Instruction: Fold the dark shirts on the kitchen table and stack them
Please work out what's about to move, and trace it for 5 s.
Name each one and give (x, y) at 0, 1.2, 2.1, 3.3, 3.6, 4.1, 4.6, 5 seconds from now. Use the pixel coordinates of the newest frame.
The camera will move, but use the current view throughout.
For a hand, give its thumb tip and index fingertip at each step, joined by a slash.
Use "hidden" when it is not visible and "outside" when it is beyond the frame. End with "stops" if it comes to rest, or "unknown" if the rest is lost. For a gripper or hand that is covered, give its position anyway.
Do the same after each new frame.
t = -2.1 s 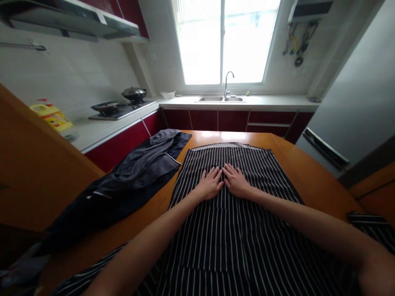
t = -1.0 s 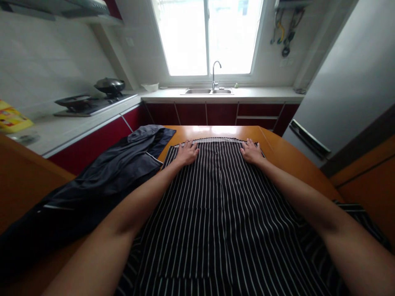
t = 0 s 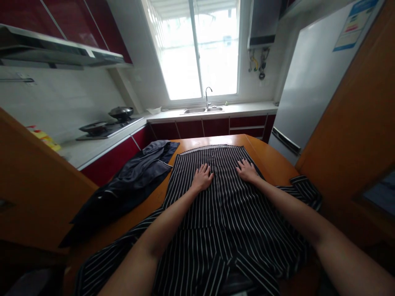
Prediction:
left hand: (213, 173)/(210, 167) (214, 173)/(212, 166) (213, 172)/(211, 165) outside outside (223, 204)/(221, 190) stops
right hand: (236, 168)/(238, 162) (244, 173)/(246, 167) (274, 214)/(276, 200) outside outside (235, 204)/(234, 190) (222, 192)/(222, 181) (260, 171)/(261, 168)

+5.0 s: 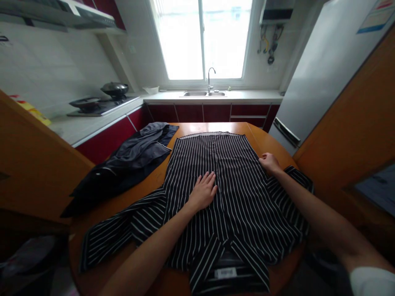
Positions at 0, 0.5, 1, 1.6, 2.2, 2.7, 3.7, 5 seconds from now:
right hand: (258, 160)/(259, 156) (255, 160)/(259, 161) (257, 156)/(259, 155) (242, 157)/(245, 152) (224, 150)/(226, 145) (229, 140)/(232, 137) (237, 192)/(234, 180) (257, 276)/(247, 271)

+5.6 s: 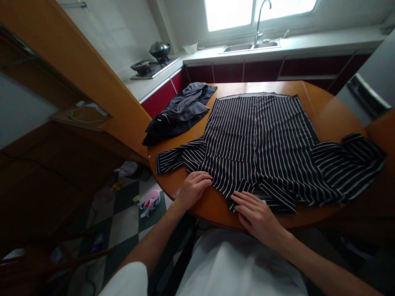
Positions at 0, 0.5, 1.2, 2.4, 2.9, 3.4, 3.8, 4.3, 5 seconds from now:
black shirt with white stripes: (254, 146) (257, 144) (255, 146) (258, 153) (261, 152) (260, 152) (260, 152) (261, 151) (257, 152)
left hand: (210, 183)/(213, 184) (238, 201)/(248, 187) (233, 205)/(247, 199) (148, 131)/(147, 131) (213, 110)/(213, 109) (206, 132)/(207, 135) (206, 131)/(207, 137) (209, 132)/(211, 132) (200, 174)/(207, 164)
right hand: (241, 210)/(233, 213) (256, 207)/(245, 202) (292, 213)/(287, 216) (236, 135)/(233, 137) (241, 129)/(236, 128) (246, 127)/(251, 113) (250, 125)/(254, 114) (255, 132)/(257, 120) (255, 131)/(252, 123)

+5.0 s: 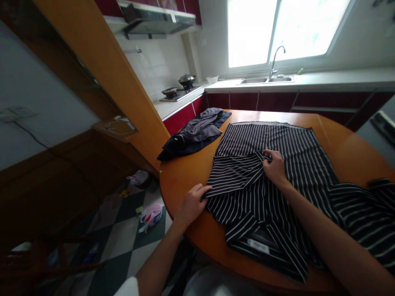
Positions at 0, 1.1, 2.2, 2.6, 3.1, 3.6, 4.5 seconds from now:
left hand: (205, 197)/(214, 187) (224, 162)/(226, 154) (214, 210)/(226, 197) (237, 164)/(237, 154) (224, 152)/(225, 150) (220, 156)/(216, 161) (229, 161)/(233, 154)
right hand: (266, 160)/(264, 151) (252, 160)/(253, 154) (253, 161)/(253, 157) (244, 169)/(243, 160) (251, 164)/(256, 157) stops

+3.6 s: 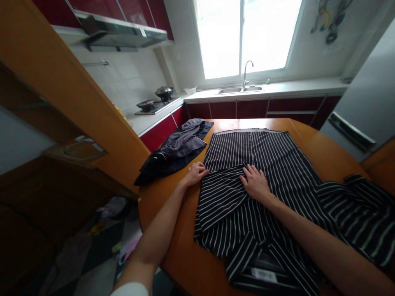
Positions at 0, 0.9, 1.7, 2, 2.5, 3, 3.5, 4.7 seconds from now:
black shirt with white stripes: (254, 193) (256, 192) (257, 191) (253, 190) (252, 190) (245, 189) (247, 187) (249, 192)
left hand: (209, 170)/(205, 176) (219, 175)/(222, 167) (223, 190)/(227, 177) (216, 208)/(221, 192) (226, 181)/(237, 173) (233, 174)/(238, 167) (236, 173)/(238, 165) (241, 169)/(244, 163)
right hand: (242, 176)/(244, 168) (242, 177)/(243, 169) (242, 176)/(243, 168) (241, 173)/(243, 166) (237, 176)/(238, 165) (236, 177)/(238, 167) (277, 152)/(280, 137) (256, 189)/(251, 185)

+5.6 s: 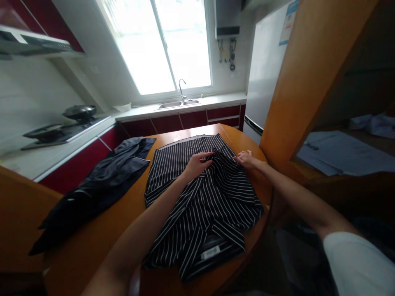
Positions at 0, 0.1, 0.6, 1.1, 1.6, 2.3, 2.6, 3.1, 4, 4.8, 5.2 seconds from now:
left hand: (213, 161)/(214, 153) (214, 159)/(215, 152) (201, 170)/(202, 165) (196, 171)/(199, 166) (191, 176)/(196, 172) (198, 176)/(201, 171) (193, 174)/(194, 173) (196, 176)/(198, 175) (196, 177)/(198, 170) (197, 177)/(198, 169) (202, 179)/(203, 170)
right hand: (234, 158)/(239, 166) (237, 155)/(241, 163) (241, 185)/(236, 176) (242, 189)/(236, 178) (233, 170)/(232, 163) (248, 169)/(245, 166) (251, 192)/(254, 193) (255, 200)/(259, 205) (263, 202)/(264, 208) (239, 167)/(242, 160) (246, 163)/(243, 157)

